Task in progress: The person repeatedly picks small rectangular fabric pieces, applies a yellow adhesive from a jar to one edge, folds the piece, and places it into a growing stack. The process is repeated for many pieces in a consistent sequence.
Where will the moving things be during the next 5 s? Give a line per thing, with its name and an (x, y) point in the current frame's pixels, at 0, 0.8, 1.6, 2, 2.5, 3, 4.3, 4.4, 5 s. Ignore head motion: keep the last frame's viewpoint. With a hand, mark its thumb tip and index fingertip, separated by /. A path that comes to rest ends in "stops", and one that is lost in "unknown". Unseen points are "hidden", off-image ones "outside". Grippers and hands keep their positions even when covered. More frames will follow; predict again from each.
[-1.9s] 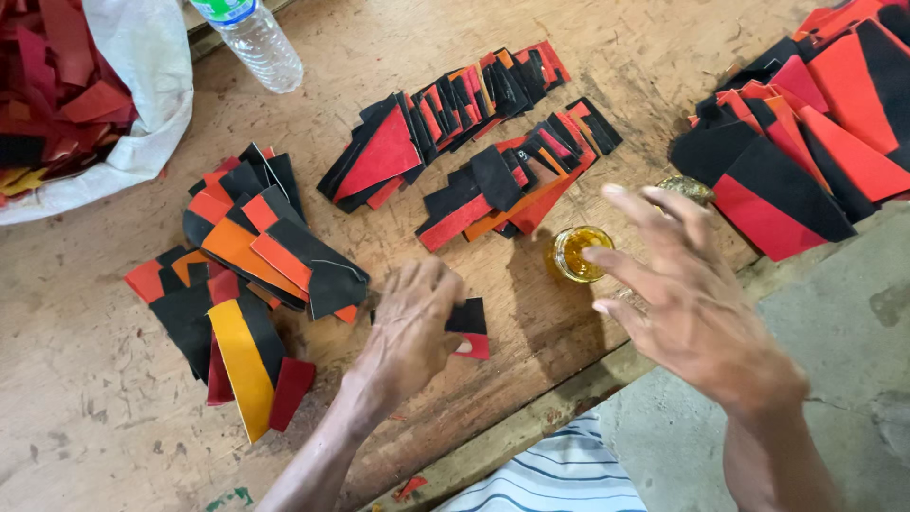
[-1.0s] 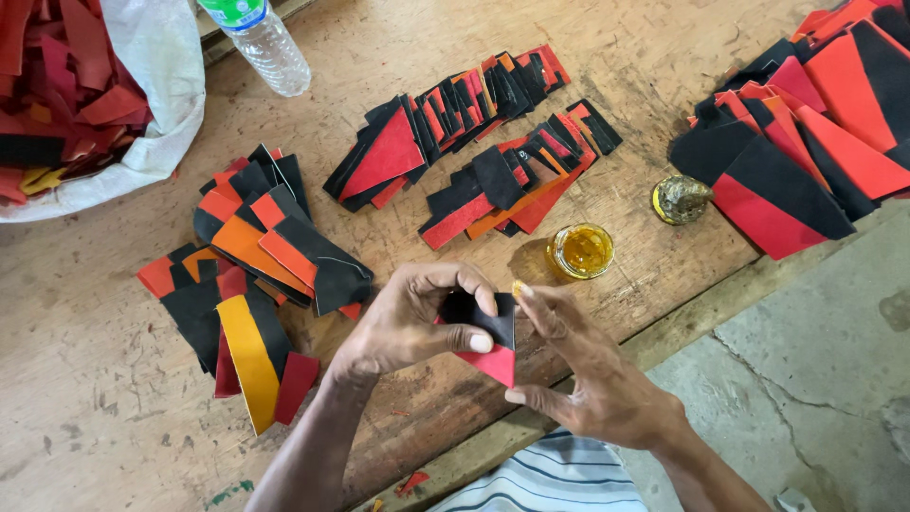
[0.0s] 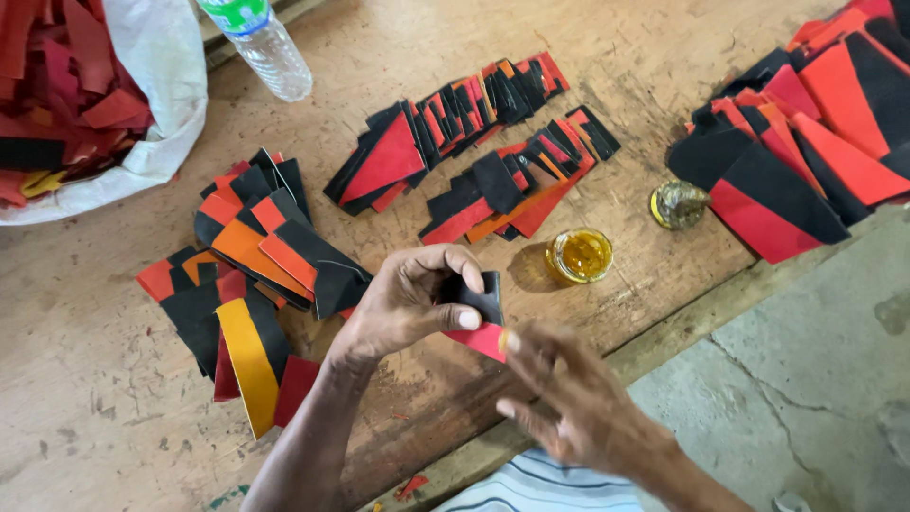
pink-red and black fabric piece: (479, 316) (458, 234) (478, 194) (450, 203) stops
glass jar of yellow adhesive: (579, 257) (577, 250) (585, 272) (562, 270) stops
rounded black fabric patch: (337, 287) (337, 287) (337, 287) hidden hidden hidden hidden hidden (453, 322)
orange and black tapered fabric piece: (296, 256) (296, 256) (296, 256) (296, 256) hidden hidden (336, 301) (334, 302) (436, 327)
left hand: (478, 321)/(478, 289) (470, 239)/(439, 240) (528, 225)/(481, 182) (402, 227)/(438, 193) (320, 291)/(346, 265) (315, 294)/(346, 263) (327, 295)/(334, 290) (326, 278)/(332, 296) (440, 319)/(461, 295)
right hand: (497, 416)/(503, 348) (543, 280)/(626, 184) (554, 293)/(638, 214) (618, 296)/(728, 195) (585, 336)/(578, 271) (574, 324)/(571, 263) (576, 335)/(570, 284) (575, 333)/(568, 280) (618, 338)/(670, 280)

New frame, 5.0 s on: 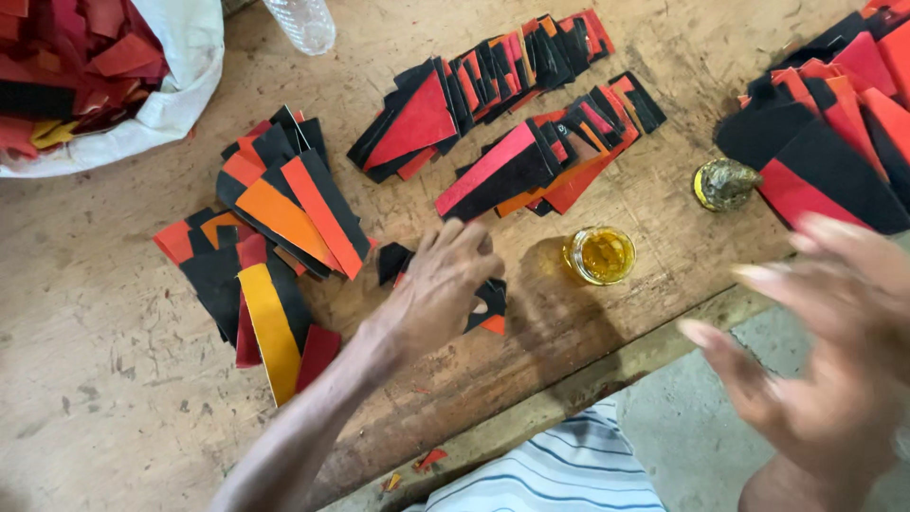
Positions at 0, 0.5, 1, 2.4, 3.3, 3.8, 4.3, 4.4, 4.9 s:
rounded black fabric patch: (486, 302) (484, 306) (493, 318) (474, 289) (515, 182) (513, 170) stops
orange and black tapered fabric piece: (469, 306) (476, 316) hidden (474, 311) (474, 311) (486, 302) (492, 294) (496, 297) (491, 320)
left hand: (472, 298)/(496, 275) (483, 306)/(484, 291) (491, 314)/(491, 289) (470, 291)/(459, 247) (512, 193)/(524, 185) (487, 313)/(489, 269) (490, 290)/(488, 271) (501, 296)/(495, 272) (499, 328)/(496, 290)
right hand: (672, 330)/(740, 272) (550, 384)/(561, 317) (517, 394)/(529, 293) (513, 430)/(493, 394) (585, 291)/(690, 178) (611, 294)/(615, 255) (694, 321)/(759, 261) (713, 353)/(818, 285) (525, 394)/(532, 291)

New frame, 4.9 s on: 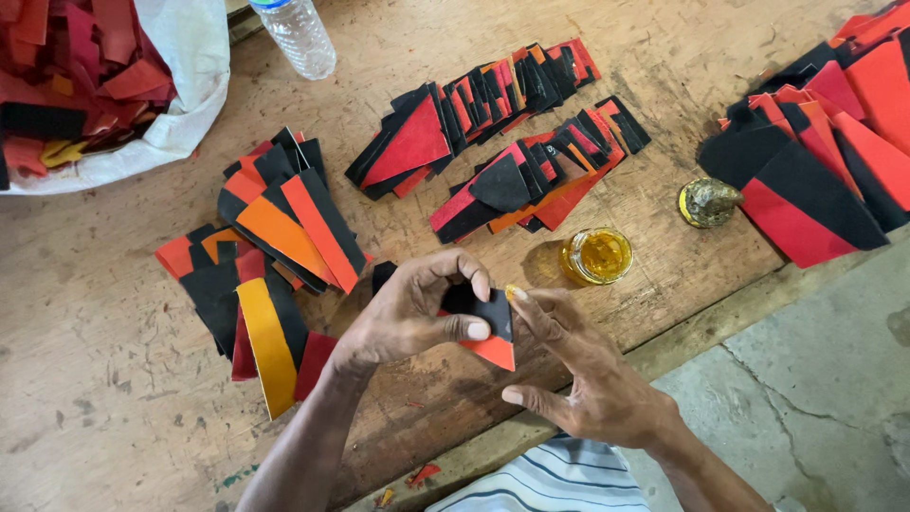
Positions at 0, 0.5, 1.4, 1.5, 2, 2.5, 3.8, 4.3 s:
glass jar of yellow adhesive: (597, 256) (597, 256) (597, 256) (597, 256) (616, 276) (604, 255) (623, 269) (619, 266)
orange and black tapered fabric piece: (481, 327) (475, 316) (450, 289) (446, 286) (490, 201) (491, 213) stops
left hand: (487, 335)/(485, 298) (476, 321)/(473, 286) (459, 294)/(444, 280) (473, 280)/(461, 272) (514, 229)/(491, 189) (448, 245)/(447, 239) (486, 342)/(474, 342) (330, 283)/(342, 250)
right hand: (513, 400)/(519, 300) (500, 416)/(510, 332) (586, 328)/(689, 241) (579, 291)/(690, 198) (584, 293)/(667, 212) (564, 299)/(661, 207) (568, 288)/(665, 213) (482, 337)/(517, 254)

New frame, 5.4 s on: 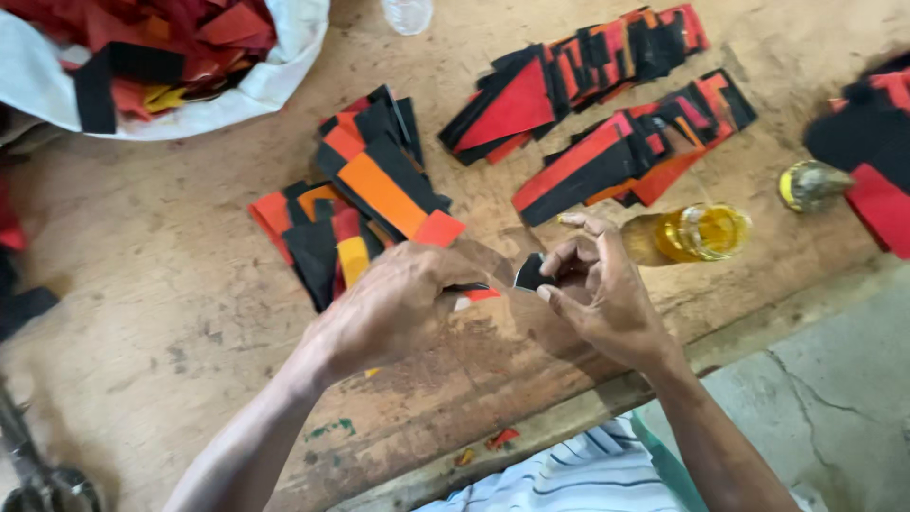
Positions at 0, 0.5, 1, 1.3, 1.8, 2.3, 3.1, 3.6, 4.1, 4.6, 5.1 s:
small angular black fabric scrap: (533, 273) (557, 309) (563, 298) (551, 309) (552, 283) (545, 301) (553, 313) (553, 312) (557, 307) (563, 276) (570, 278)
red-orange and black fabric strip: (472, 293) (495, 339) (504, 340) (500, 346) (501, 345) (503, 344) (515, 343) (511, 346) (503, 341) (542, 299) (550, 297)
left hand: (464, 304)/(493, 283) (540, 330)/(548, 310) (543, 332)/(552, 315) (543, 337)/(549, 318) (538, 332)/(542, 319) (531, 314)/(529, 313) (534, 337)/(517, 285) (533, 326)/(515, 286) (536, 314)/(519, 279) (536, 293)/(548, 259) (539, 283)/(583, 248)
right hand: (542, 295)/(562, 224) (578, 316)/(598, 244) (568, 301)/(589, 234) (560, 303)/(570, 230) (555, 292)/(586, 239) (560, 303)/(586, 238) (550, 320)/(559, 254) (542, 322)/(552, 254) (580, 283)/(581, 241) (670, 352)/(684, 279) (692, 292)/(700, 236)

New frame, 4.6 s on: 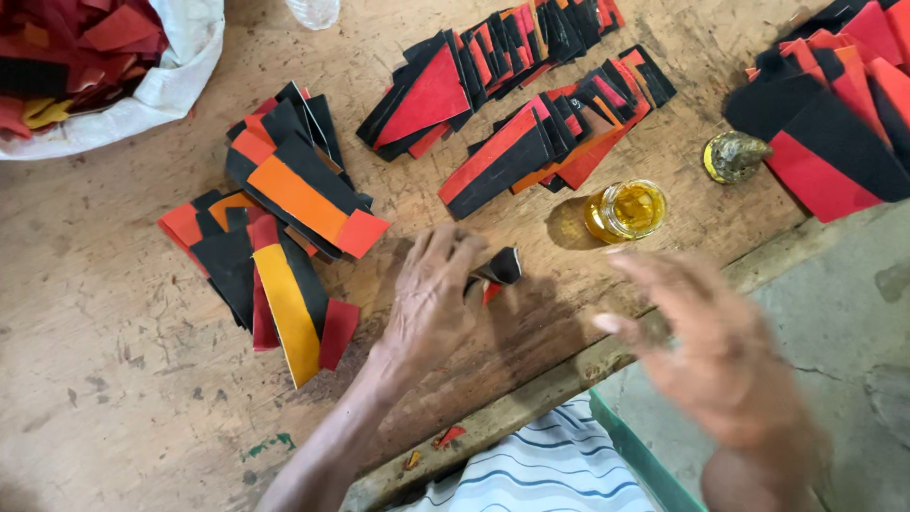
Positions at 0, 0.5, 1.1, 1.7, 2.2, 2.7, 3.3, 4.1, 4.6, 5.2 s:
small angular black fabric scrap: (500, 266) (508, 267) (516, 267) (522, 252) (516, 276) (513, 275) (494, 252) (517, 164) (519, 148) (530, 146)
red-orange and black fabric strip: (483, 292) (490, 289) (473, 304) (454, 320) (449, 331) (451, 330) (456, 315) stops
left hand: (474, 285)/(482, 250) (476, 275)/(516, 236) (490, 272)/(519, 246) (523, 253)/(512, 240) (511, 295)/(510, 252) (509, 294)/(508, 251) (499, 272)/(494, 224) (514, 162)/(489, 145) (511, 131)/(503, 124) (523, 137)/(524, 123)
right hand: (600, 331)/(606, 257) (624, 270)/(626, 214) (661, 298)/(660, 245) (578, 340)/(604, 261) (527, 369)/(545, 253) (519, 358)/(544, 265) (529, 447)/(497, 399) (538, 423)/(509, 362) (602, 401)/(591, 321) (597, 384)/(593, 299)

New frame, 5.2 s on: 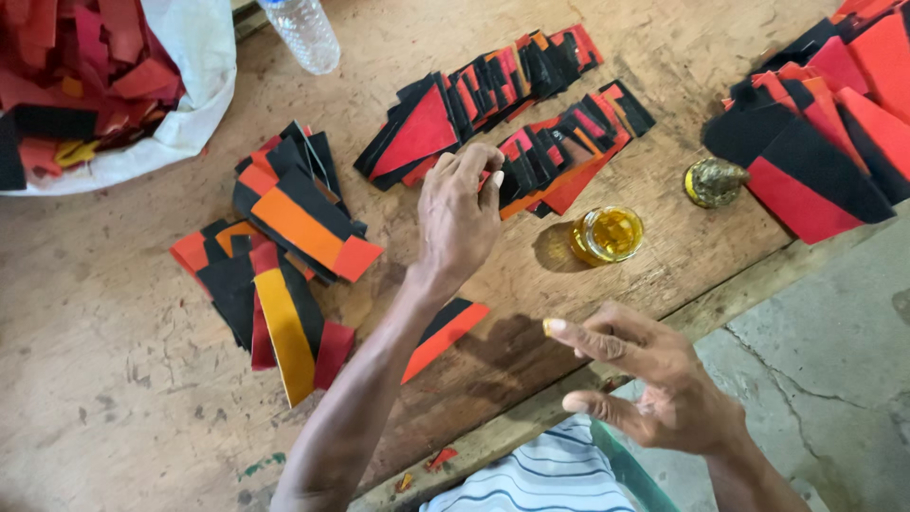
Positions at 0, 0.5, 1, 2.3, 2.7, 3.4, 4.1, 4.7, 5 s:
red-orange and black fabric strip: (444, 334) (455, 323) (466, 349) (471, 343) (436, 288) (486, 188) (443, 222) stops
fabric pile with yellow strip: (260, 303) (260, 303) (260, 303) (260, 303) (260, 303) (260, 303) (260, 303) (212, 332) (202, 330)
left hand: (497, 171)/(495, 158) (448, 331)/(436, 310) (476, 351)/(478, 324) (473, 342)/(473, 310) (461, 274)/(439, 274) (492, 222)/(479, 181) (269, 311)/(232, 266) (243, 336)/(192, 274) (240, 336)/(193, 273)
right hand: (563, 409)/(555, 326) (523, 390)/(511, 305) (509, 435)/(491, 329) (503, 419)/(498, 326) (561, 429)/(554, 362) (573, 278)/(672, 179) (393, 390)/(403, 298) (277, 382)/(280, 288) (261, 384)/(251, 297)

